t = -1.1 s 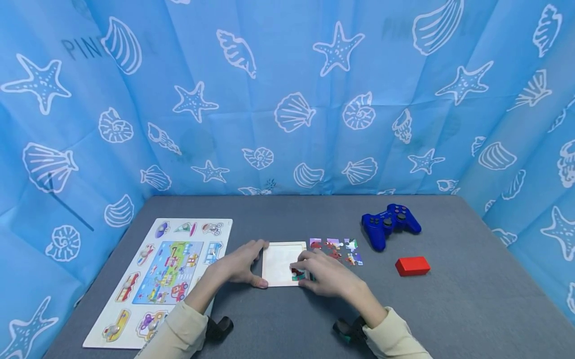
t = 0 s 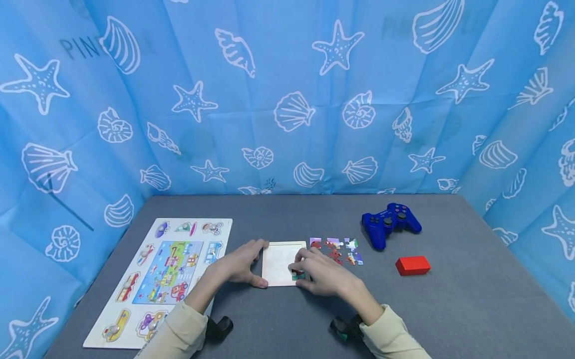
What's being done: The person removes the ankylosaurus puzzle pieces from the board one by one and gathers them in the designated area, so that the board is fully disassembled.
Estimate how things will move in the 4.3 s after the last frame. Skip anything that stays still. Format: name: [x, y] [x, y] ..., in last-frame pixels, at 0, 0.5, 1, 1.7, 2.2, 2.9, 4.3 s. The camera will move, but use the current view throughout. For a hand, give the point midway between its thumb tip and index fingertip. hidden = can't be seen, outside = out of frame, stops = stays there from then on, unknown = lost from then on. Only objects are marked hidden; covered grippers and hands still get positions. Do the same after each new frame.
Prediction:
green corner jigsaw piece: [297, 274] [298, 273] [297, 274] [302, 274] [323, 270] [354, 270] [359, 276]
right hand: [299, 278] [298, 277] [298, 277] [302, 275] [324, 272] [354, 274] [360, 281]

